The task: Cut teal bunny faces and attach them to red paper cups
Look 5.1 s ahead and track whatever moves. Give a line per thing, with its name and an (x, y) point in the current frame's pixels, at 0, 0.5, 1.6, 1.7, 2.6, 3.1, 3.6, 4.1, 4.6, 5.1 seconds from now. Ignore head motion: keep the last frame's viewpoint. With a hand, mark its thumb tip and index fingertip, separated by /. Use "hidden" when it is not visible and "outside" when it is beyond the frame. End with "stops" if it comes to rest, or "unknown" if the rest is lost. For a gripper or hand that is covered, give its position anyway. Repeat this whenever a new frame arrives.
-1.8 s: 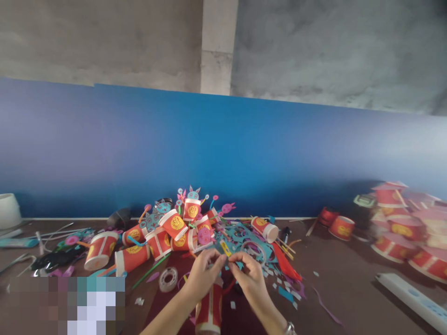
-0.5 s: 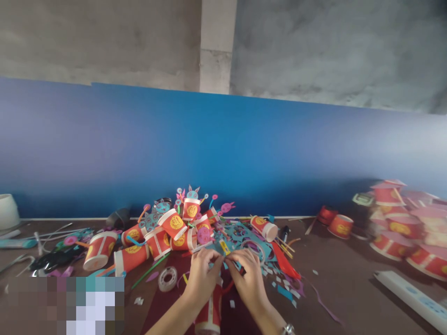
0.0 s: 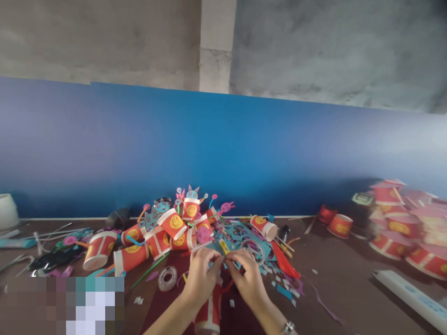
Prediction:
red paper cup with teal bunny face: (209, 312) (209, 312) (209, 312) (209, 312) (214, 319) (216, 318) (211, 297) stops
left hand: (222, 257)/(222, 269) (223, 258)/(223, 269) (223, 264)/(225, 266) (223, 262)/(225, 262) (222, 272)/(226, 274) (224, 267)/(226, 277) (227, 278)/(230, 286) stops
right hand: (226, 260)/(224, 265) (228, 259)/(227, 265) (235, 252)/(235, 263) (235, 255)/(235, 265) (243, 263)/(244, 269) (237, 254)/(240, 261) (233, 255)/(237, 263) (231, 255)/(238, 263) (229, 258)/(234, 256) (230, 259)/(236, 253)

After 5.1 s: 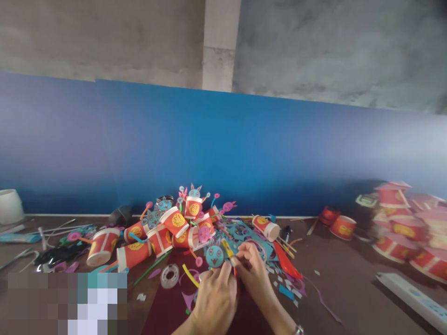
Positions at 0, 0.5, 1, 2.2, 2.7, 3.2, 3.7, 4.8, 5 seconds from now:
left hand: (228, 280)/(233, 285) (229, 275)/(231, 283) (225, 272)/(228, 278) (227, 276)/(231, 280) (227, 274)/(230, 279) (226, 277)/(231, 282) (227, 278)/(232, 282) (226, 274)/(230, 279) (224, 271)/(227, 277)
right hand: (233, 258)/(238, 253) (232, 258)/(234, 262) (236, 258)/(238, 270) (236, 257)/(241, 268) (234, 260)/(239, 268) (232, 259)/(241, 272) (234, 259)/(240, 272) (232, 258)/(232, 267) (236, 254)/(229, 246)

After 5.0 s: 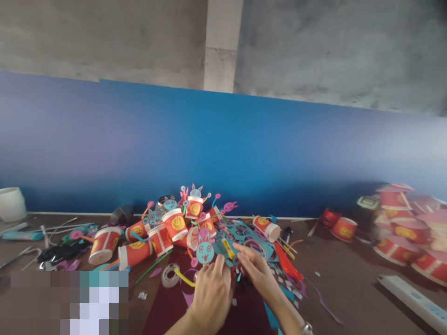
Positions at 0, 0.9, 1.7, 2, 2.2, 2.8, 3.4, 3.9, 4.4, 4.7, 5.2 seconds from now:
red paper cup with teal bunny face: (210, 290) (230, 264) (216, 276) (225, 297) (221, 288) (220, 283) (205, 262) (217, 282) (214, 276) (217, 282) (216, 286)
thin white tape roll: (255, 248) (255, 248) (255, 248) (255, 248) (255, 248) (255, 248) (255, 248) (255, 248) (255, 248) (253, 252) (248, 240)
left hand: (225, 271)/(228, 277) (217, 261)/(207, 247) (218, 276)/(214, 248) (226, 303)/(227, 265) (225, 291)/(222, 259) (221, 284)/(220, 257) (206, 258)/(198, 237) (214, 272)/(192, 244) (223, 281)/(227, 267) (215, 271)/(221, 263) (227, 248)/(230, 246)
right hand: (237, 255)/(230, 246) (230, 285)/(225, 253) (250, 256)/(231, 245) unknown

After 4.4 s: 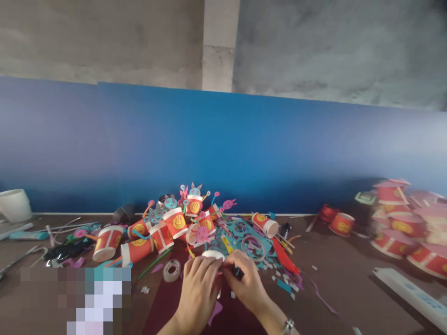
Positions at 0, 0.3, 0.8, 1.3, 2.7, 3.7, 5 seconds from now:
thin white tape roll: (253, 247) (251, 247) (246, 236) (237, 239) (230, 250) (260, 246) (260, 246)
left hand: (222, 274)/(225, 262) (214, 265)/(219, 258) (226, 243)/(229, 242) (229, 259)/(236, 234) (231, 260)/(240, 259) (228, 241)/(237, 246) (226, 241)/(232, 237)
right hand: (224, 267)/(223, 274) (243, 253)/(237, 251) (245, 245)/(244, 247) (238, 256)/(234, 242) (237, 255)/(239, 267) (239, 247)/(241, 255) (226, 263)/(225, 266)

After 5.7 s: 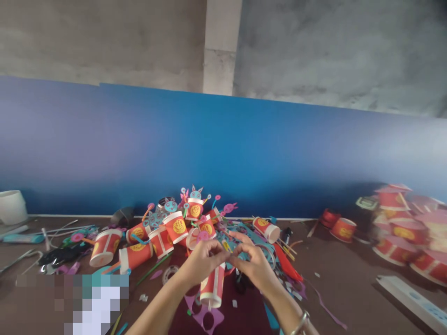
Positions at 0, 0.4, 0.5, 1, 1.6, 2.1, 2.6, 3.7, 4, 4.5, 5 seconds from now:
red paper cup with teal bunny face: (212, 285) (212, 285) (212, 285) (212, 285) (212, 285) (212, 285) (212, 285) (212, 285) (212, 285) (217, 275) (221, 277)
left hand: (232, 253)/(228, 260) (224, 237)/(217, 254) (224, 238)/(218, 252) (223, 248)/(221, 255) (216, 240)/(217, 250) (216, 244)/(218, 253) (212, 241)/(216, 248) (203, 240)/(205, 244) (186, 255)/(187, 263) (203, 245)/(201, 256) (219, 246)/(215, 244)
right hand: (227, 255)/(233, 261) (223, 242)/(224, 251) (224, 242)/(225, 250) (227, 246)/(224, 250) (227, 238)/(225, 243) (226, 242)/(223, 249) (232, 241)/(232, 247) (229, 237)/(230, 245) (220, 254)/(221, 258) (230, 259)/(231, 263) (232, 254)/(230, 260)

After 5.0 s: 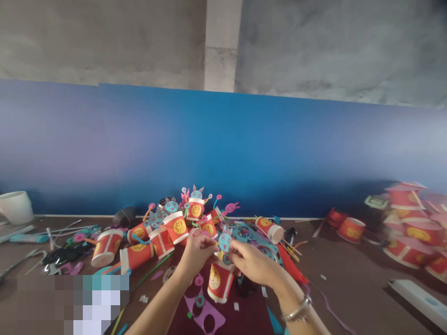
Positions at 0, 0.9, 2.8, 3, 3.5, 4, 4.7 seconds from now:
red paper cup with teal bunny face: (221, 280) (220, 286) (218, 267) (212, 258) (209, 260) (216, 269) (222, 266)
left hand: (219, 246)/(215, 245) (219, 255)/(223, 252) (217, 237)/(209, 239) (207, 229)/(200, 234) (205, 227)/(198, 230) (217, 235)/(208, 236) (217, 233)/(215, 231)
right hand: (233, 255)/(231, 261) (226, 246)/(222, 249) (223, 256)/(221, 258) (228, 241)/(224, 240) (233, 231)/(232, 235) (228, 236)/(227, 242) (232, 234)/(231, 241)

